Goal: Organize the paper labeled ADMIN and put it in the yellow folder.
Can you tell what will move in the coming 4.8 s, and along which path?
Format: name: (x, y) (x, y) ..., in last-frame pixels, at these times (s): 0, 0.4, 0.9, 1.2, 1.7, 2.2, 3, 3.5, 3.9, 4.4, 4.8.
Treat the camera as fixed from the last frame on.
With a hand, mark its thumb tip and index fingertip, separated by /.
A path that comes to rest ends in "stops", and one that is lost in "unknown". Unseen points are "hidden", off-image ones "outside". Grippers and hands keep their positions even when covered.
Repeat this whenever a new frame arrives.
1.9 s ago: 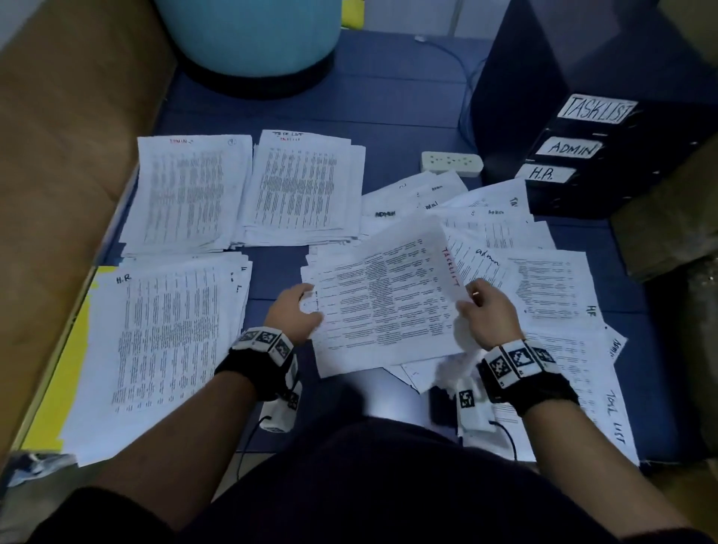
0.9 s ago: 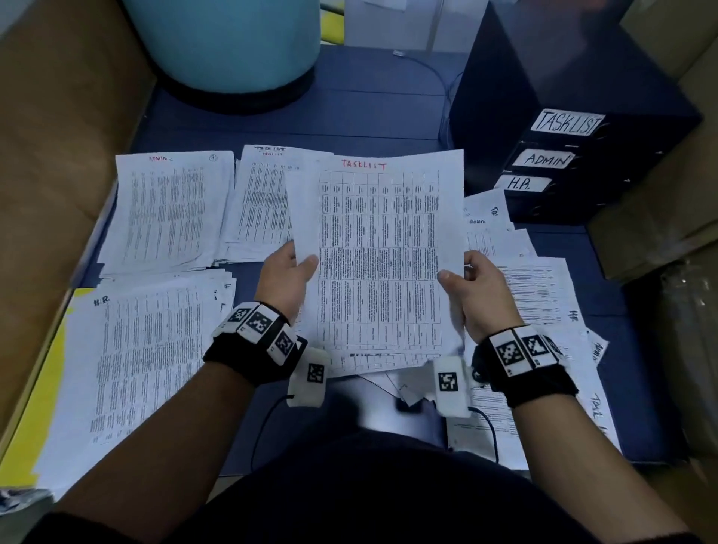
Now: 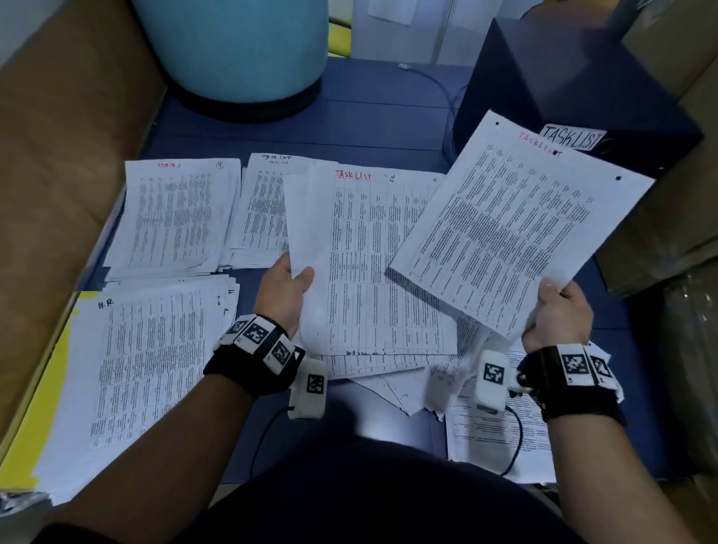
stack of sheets labeled TASKLIST in red: (432, 252) (416, 255) (425, 257) (449, 257) (401, 273) (411, 272) (443, 251) (428, 268) (422, 249) (409, 281) (405, 281)
left hand: (310, 270)/(317, 252) (317, 271)/(321, 253) (311, 269)/(319, 252) (311, 267)/(316, 251) (321, 268)/(325, 249) (310, 262)/(318, 257) (309, 266)/(317, 257) (351, 264)/(362, 253) (343, 235)/(340, 244) (350, 289)/(341, 262) (343, 293)/(345, 277)
right hand: (547, 283)/(541, 288) (493, 281)/(487, 272) (492, 281)/(495, 270) (552, 287)/(560, 274) (464, 291)/(461, 278) (468, 289)/(466, 273) (517, 285)/(511, 272) (463, 307)/(460, 291) (471, 281)/(483, 258) (453, 300)/(463, 276) (453, 302)/(455, 280)

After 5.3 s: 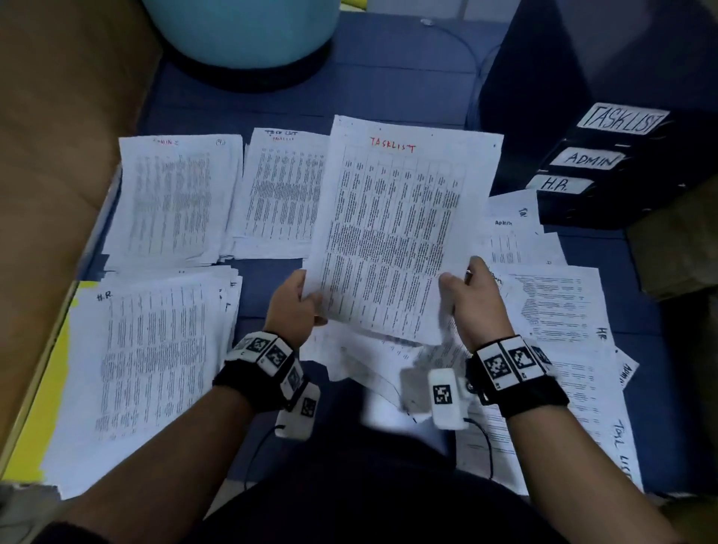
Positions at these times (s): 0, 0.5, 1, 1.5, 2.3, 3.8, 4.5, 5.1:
stack of sheets labeled TASKLIST in red: (395, 230) (301, 190) (301, 197) stops
sheets labeled admin in black: hidden (426, 298) (426, 298) (442, 315) (440, 302) (401, 273) (233, 237) (196, 202)
left hand: (316, 292)/(323, 281) (249, 242)/(245, 217) (257, 249)/(250, 226) (377, 331)/(377, 309) (360, 340)/(368, 322) (294, 318)/(305, 305) (148, 300)/(136, 276) (112, 230)/(113, 204)
right hand: (443, 277)/(448, 276) (422, 275)/(430, 299) (438, 304)/(437, 313) (466, 359)/(486, 361) (488, 347)/(484, 331) (473, 319)/(472, 323) (342, 294)/(355, 280) (367, 276)/(398, 293)

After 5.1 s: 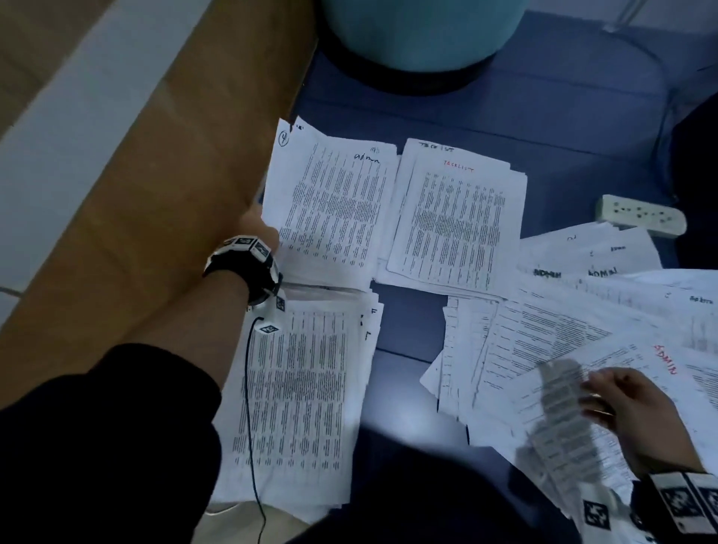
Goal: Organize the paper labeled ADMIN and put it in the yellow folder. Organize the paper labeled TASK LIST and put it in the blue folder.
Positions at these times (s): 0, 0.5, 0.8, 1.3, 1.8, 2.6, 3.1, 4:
sheet labeled ADMIN in red: (600, 415) (600, 415) (600, 415) (618, 426) (666, 435) (676, 435) (571, 392) (604, 389)
left hand: (265, 232)/(266, 203) (277, 226)/(260, 197) (401, 282)/(401, 256) (538, 416)/(538, 383) (562, 414)/(544, 362) (594, 404)/(593, 388) (508, 378)/(488, 367) outside
right hand: (603, 375)/(596, 381) (606, 386)/(603, 391) (635, 437)/(635, 444) (655, 480)/(689, 484) outside outside outside outside

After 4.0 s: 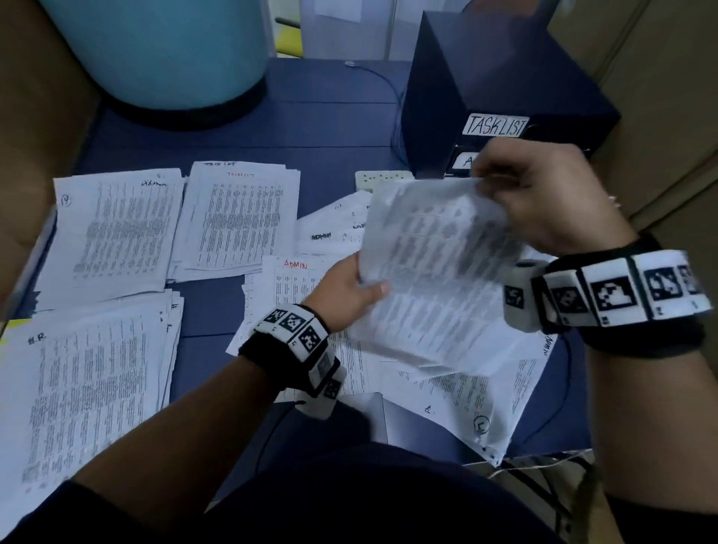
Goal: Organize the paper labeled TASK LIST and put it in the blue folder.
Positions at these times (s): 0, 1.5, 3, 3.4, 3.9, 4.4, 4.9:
sheets labeled Task LIST in black: (443, 275) (377, 303) (276, 321) (287, 322) (286, 297) (217, 199) (218, 216)
left hand: (391, 283)/(390, 258) (307, 317)/(290, 294) (227, 318)/(223, 310) (239, 314)/(237, 310) (236, 297)/(236, 285) (137, 296)/(137, 290) (125, 299)/(128, 293)
right hand: (477, 182)/(469, 181) (455, 295)/(450, 299) (443, 324)/(436, 331) (456, 302)/(450, 304) (364, 297)/(363, 297) (294, 230)/(286, 221) (263, 235)/(273, 237)

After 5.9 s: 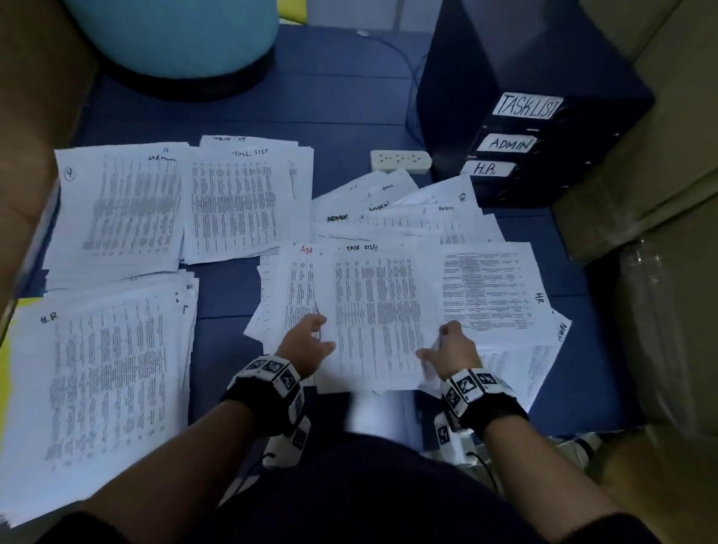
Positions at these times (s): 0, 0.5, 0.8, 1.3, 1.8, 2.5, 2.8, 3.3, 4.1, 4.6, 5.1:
sheet labeled ADMIN in red: (296, 289) (296, 289) (296, 289) (296, 289) (296, 289) (296, 289) (296, 289) (296, 289) (296, 289) (329, 316) (341, 325)
sheets labeled TASK LISTS in black: (376, 314) (371, 308) (361, 298) (371, 289) (422, 267) (323, 273) (289, 260) (247, 183) (246, 195) stops
left hand: (333, 345)/(326, 322) (325, 339)/(310, 320) (315, 317)/(312, 317) (301, 299)/(296, 319) (283, 296)/(287, 308) (255, 278)/(266, 266) (233, 267)/(226, 259) (175, 234)/(167, 226) (220, 273)/(220, 264) (291, 315)/(287, 301) (296, 326)/(285, 293)
right hand: (419, 351)/(442, 335) (431, 335)/(429, 332) (424, 333)/(431, 337) (432, 309)/(430, 326) (488, 299)/(485, 304) (387, 285)/(387, 293) (354, 260)/(358, 261) (308, 226)/(304, 213) (328, 226)/(337, 230) (373, 338)/(391, 330) (382, 342)/(402, 334)

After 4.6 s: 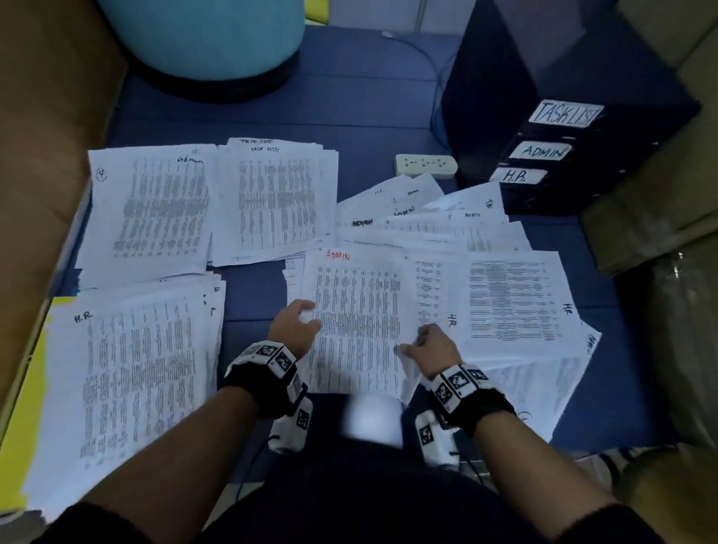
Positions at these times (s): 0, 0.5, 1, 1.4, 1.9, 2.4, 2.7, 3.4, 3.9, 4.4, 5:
sheet labeled ADMIN in red: (357, 323) (371, 335) (375, 304) (241, 298) (133, 202) (162, 213) (151, 214) stops
sheets labeled HR: (432, 297) (432, 297) (432, 297) (432, 297) (432, 297) (432, 297) (432, 297) (392, 302) (384, 302) (422, 287) (387, 283)
left hand: (317, 320)/(313, 306) (323, 332)/(312, 298) (317, 315)/(320, 300) (197, 345)/(180, 328) (78, 263)/(64, 242) (105, 259)/(86, 237) (120, 233)/(100, 216) (334, 321)/(332, 298) (345, 335)/(339, 312) (370, 286)/(354, 234) (327, 272)/(329, 268)
right hand: (399, 345)/(416, 337) (407, 350)/(427, 342) (419, 335)/(427, 340) (314, 341)/(308, 337) (286, 293)/(293, 303) (345, 304)/(346, 316) (336, 297)/(339, 309) (437, 335)/(466, 326) (456, 333)/(466, 324) (533, 291)/(533, 294) (458, 288)/(458, 268)

